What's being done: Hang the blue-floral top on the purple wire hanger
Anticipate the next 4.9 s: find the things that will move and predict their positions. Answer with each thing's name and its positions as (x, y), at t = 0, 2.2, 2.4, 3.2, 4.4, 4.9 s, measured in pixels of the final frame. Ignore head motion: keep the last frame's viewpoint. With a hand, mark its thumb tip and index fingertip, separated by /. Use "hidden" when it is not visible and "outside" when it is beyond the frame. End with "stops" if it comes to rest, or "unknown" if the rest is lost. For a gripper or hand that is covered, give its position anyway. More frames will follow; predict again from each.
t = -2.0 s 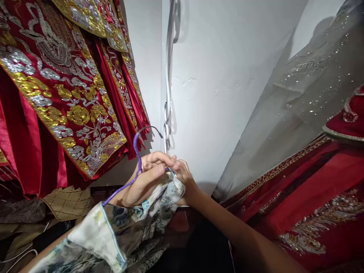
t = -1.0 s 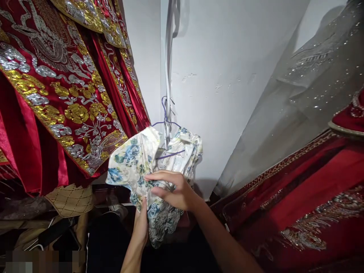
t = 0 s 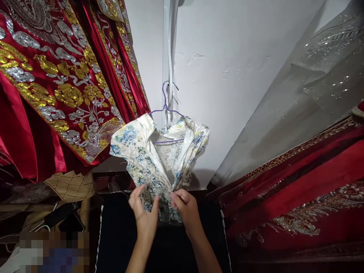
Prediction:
blue-floral top: (159, 163) (172, 187) (172, 206) (157, 172) (169, 166) (179, 163)
left hand: (157, 196)/(145, 185) (152, 172)/(156, 173) (173, 182)/(176, 181) (124, 150)/(125, 152) (139, 129)/(145, 126) (143, 118)/(146, 121)
right hand: (171, 193)/(172, 201) (182, 176)/(169, 181) unknown

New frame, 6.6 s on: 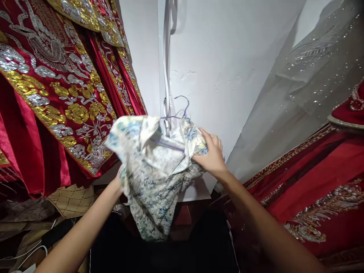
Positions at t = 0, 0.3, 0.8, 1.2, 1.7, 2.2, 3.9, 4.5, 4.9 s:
blue-floral top: (156, 174) (163, 168) (159, 173) (159, 170) (163, 169) (167, 167) (176, 216) (160, 193) (163, 174)
purple wire hanger: (173, 127) (167, 121) (170, 131) stops
left hand: (133, 155)/(147, 159) (154, 178)/(153, 173) (162, 198)/(156, 189) (164, 202)/(160, 192) (173, 207)/(173, 198) (174, 202)/(177, 204) (174, 183)/(178, 180) (128, 188)/(127, 192) (133, 147)/(137, 145)
right hand: (192, 153)/(198, 129) (184, 147)/(187, 121) (191, 188)/(187, 189) (176, 195)/(178, 209) (175, 206)/(174, 217) (179, 133)/(174, 138) (167, 193)/(159, 193) (179, 155)/(173, 153) (194, 156)/(190, 158)

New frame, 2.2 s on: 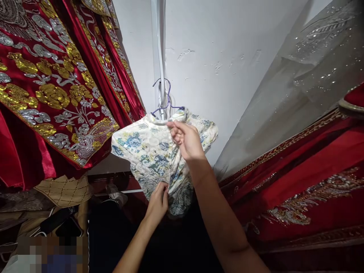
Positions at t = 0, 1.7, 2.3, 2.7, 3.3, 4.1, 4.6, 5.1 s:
blue-floral top: (162, 158) (170, 206) (155, 183) (158, 164) (157, 170) (176, 162) (165, 163) (179, 160)
purple wire hanger: (166, 112) (166, 112) (166, 112) (166, 112) (179, 121) (166, 112) (162, 112) (175, 100)
left hand: (169, 191)/(172, 193) (168, 174)/(173, 170) (122, 178)/(121, 183) (125, 136)/(130, 135) (146, 122)/(151, 116) (133, 117)/(135, 122) (135, 117)/(133, 123) (160, 106)/(161, 104)
right hand: (175, 122)/(169, 127) (161, 184)/(153, 183) (175, 145)/(169, 143) (190, 146)/(187, 148) (182, 158)/(174, 149) (218, 123)/(213, 126) (217, 128)/(199, 129) unknown

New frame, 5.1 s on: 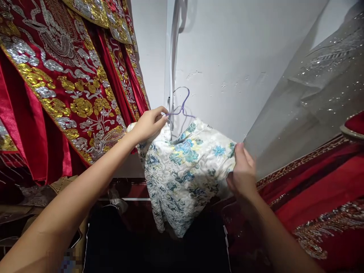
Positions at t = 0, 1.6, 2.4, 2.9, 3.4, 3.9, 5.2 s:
blue-floral top: (182, 171) (155, 170) (150, 169) (156, 171) (167, 168) (163, 170) (161, 168)
purple wire hanger: (181, 115) (162, 116) (166, 131) stops
left hand: (167, 118)/(168, 117) (121, 161)/(135, 158) (146, 195)/(152, 190) (140, 195)/(131, 188) (173, 206)/(174, 197) (170, 210)/(170, 204) (166, 210)/(168, 207)

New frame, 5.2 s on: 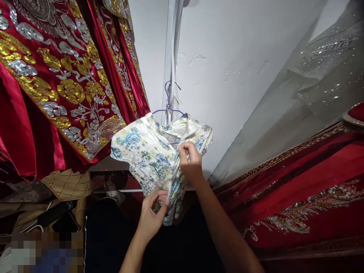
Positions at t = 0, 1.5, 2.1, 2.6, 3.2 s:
blue-floral top: (162, 159) (168, 162) (169, 193) (165, 184) (162, 173)
left hand: (169, 200)/(170, 197) (134, 152)/(134, 155) (173, 159)/(178, 158) unknown
right hand: (181, 150)/(179, 152) (163, 172)/(158, 173) (176, 151)/(162, 159) (177, 156)/(167, 149) (190, 144)/(184, 143)

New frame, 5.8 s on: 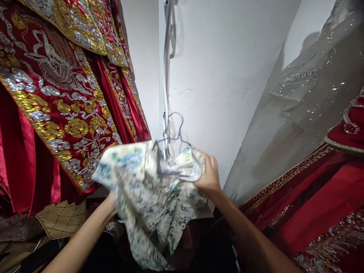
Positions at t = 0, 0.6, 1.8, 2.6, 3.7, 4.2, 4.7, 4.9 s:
blue-floral top: (154, 199) (165, 197) (162, 196) (169, 181) (169, 193) (165, 188) (160, 186) (174, 187)
purple wire hanger: (176, 149) (168, 148) (170, 144) stops
left hand: (138, 172)/(150, 172) (158, 220)/(151, 207) (158, 228)/(153, 218) (172, 219)/(170, 212) (170, 152)/(171, 157) (161, 144)/(162, 151) (116, 165)/(119, 167) (139, 186)/(138, 185)
right hand: (188, 173)/(198, 151) (190, 203)/(189, 187) (191, 216)/(188, 221) (172, 210)/(175, 217) (174, 161)/(175, 168) (165, 169)/(167, 174) (161, 205)/(164, 209) (165, 207)/(168, 210)

